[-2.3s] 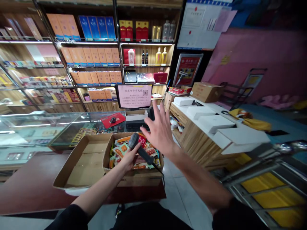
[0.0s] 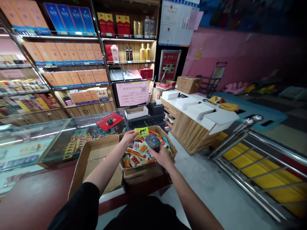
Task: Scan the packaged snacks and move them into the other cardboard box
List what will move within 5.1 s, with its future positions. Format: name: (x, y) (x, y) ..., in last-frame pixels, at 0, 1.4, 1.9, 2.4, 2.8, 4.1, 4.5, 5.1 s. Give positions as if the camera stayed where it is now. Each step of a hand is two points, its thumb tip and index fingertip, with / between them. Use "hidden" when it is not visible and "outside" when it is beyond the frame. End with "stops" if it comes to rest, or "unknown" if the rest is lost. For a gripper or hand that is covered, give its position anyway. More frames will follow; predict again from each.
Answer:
barcode scanner: (153, 142) (154, 136) (166, 139) (161, 142) (157, 141) (151, 136) (155, 139) (161, 142)
lime green snack packet: (141, 132) (100, 169) stops
lime green snack packet: hidden hidden hidden (145, 134) (144, 133) hidden (99, 169) (99, 169)
left hand: (141, 132)/(139, 131) (129, 140)/(126, 141) (157, 159)/(156, 146) (146, 135)/(144, 134) (144, 132)/(141, 132) (100, 146)/(97, 147) (141, 146)/(139, 143) (143, 143)/(141, 139)
right hand: (150, 150)/(151, 150) (152, 142)/(154, 146) (162, 144)/(163, 146) (158, 148)/(158, 149) (154, 147)/(155, 150) (149, 143)/(150, 144) unknown

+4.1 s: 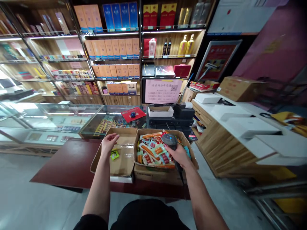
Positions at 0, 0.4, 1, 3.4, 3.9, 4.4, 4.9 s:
barcode scanner: (170, 141) (174, 145) (180, 151) (186, 148) (187, 153) (177, 150) (171, 149)
lime green snack packet: hidden hidden (159, 139) (120, 162) stops
red snack packet: (168, 139) (168, 139) (168, 139) (168, 139) (168, 140) (162, 147) (155, 155)
left hand: (120, 135)/(117, 134) (157, 147)/(155, 143) (159, 145)/(158, 140) (164, 141)/(161, 138) (167, 138)/(165, 133) (156, 146)/(157, 142) (152, 160)/(153, 156)

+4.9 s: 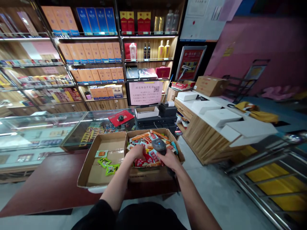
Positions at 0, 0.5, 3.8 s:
red snack packet: (145, 155) (140, 139) (109, 155)
left hand: (144, 161)/(144, 156) (143, 141)/(138, 138) (149, 135)/(146, 134)

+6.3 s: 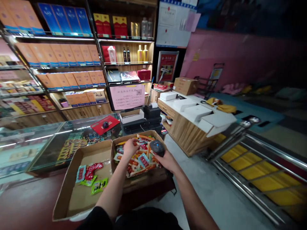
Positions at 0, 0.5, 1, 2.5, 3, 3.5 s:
barcode scanner: hidden (157, 149) hidden (153, 146) (143, 144) (154, 143)
small yellow snack packet: hidden hidden (133, 140) (126, 142) (88, 164) (90, 179)
left hand: (139, 146)/(139, 142) (141, 151)/(139, 143) (136, 143)/(134, 142) (127, 143)/(125, 143) (86, 159)/(84, 159) (120, 145)/(117, 144)

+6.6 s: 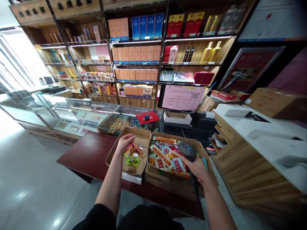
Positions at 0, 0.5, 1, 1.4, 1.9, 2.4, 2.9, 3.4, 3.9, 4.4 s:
barcode scanner: (187, 151) (210, 164) (222, 178) (220, 177) (205, 165) (191, 158) (191, 157) (189, 157) (191, 156) (186, 150)
small yellow snack packet: hidden hidden hidden hidden (182, 144) (176, 141) (175, 140) (174, 140) (175, 142) (144, 135)
left hand: (136, 137)/(133, 136) (164, 140)/(161, 138) (192, 165)/(195, 159) (194, 175)/(202, 169) (184, 147)/(180, 149) (175, 142)/(170, 141) (177, 143)/(174, 139) (177, 143)/(171, 139) (176, 144)/(170, 140) (146, 135)/(140, 134)
right hand: (180, 157)/(183, 161) (200, 167)/(202, 170) (210, 179)/(212, 183) (208, 179)/(211, 181) (196, 169)/(198, 172) (184, 163)/(186, 165) (185, 163)/(187, 165) (182, 164)/(184, 167) (184, 161)/(184, 163) (179, 155)/(181, 157)

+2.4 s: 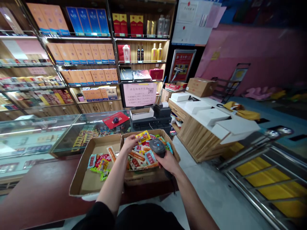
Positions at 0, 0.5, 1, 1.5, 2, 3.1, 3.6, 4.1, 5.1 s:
barcode scanner: (158, 147) (158, 147) (156, 147) (157, 146) (152, 142) (159, 144) (167, 144) (167, 145) (167, 147)
small yellow snack packet: (144, 136) (142, 136) (142, 136) (143, 138) (112, 141) hidden hidden hidden hidden
long yellow snack packet: hidden hidden hidden hidden hidden hidden (148, 136) (147, 141) (141, 138)
left hand: (143, 138)/(139, 138) (145, 138)/(142, 135) (145, 138)/(140, 136) (144, 139)/(139, 137) (113, 141)/(107, 142) (138, 141)/(139, 139) (141, 140)/(141, 136) (151, 142)/(149, 141) (143, 138)/(143, 138)
right hand: (154, 154)/(156, 155) (154, 154)/(156, 155) (153, 155)/(155, 158) (153, 153)/(153, 155) (148, 149)/(151, 149) (154, 150)/(157, 153) (163, 152)/(165, 155) unknown

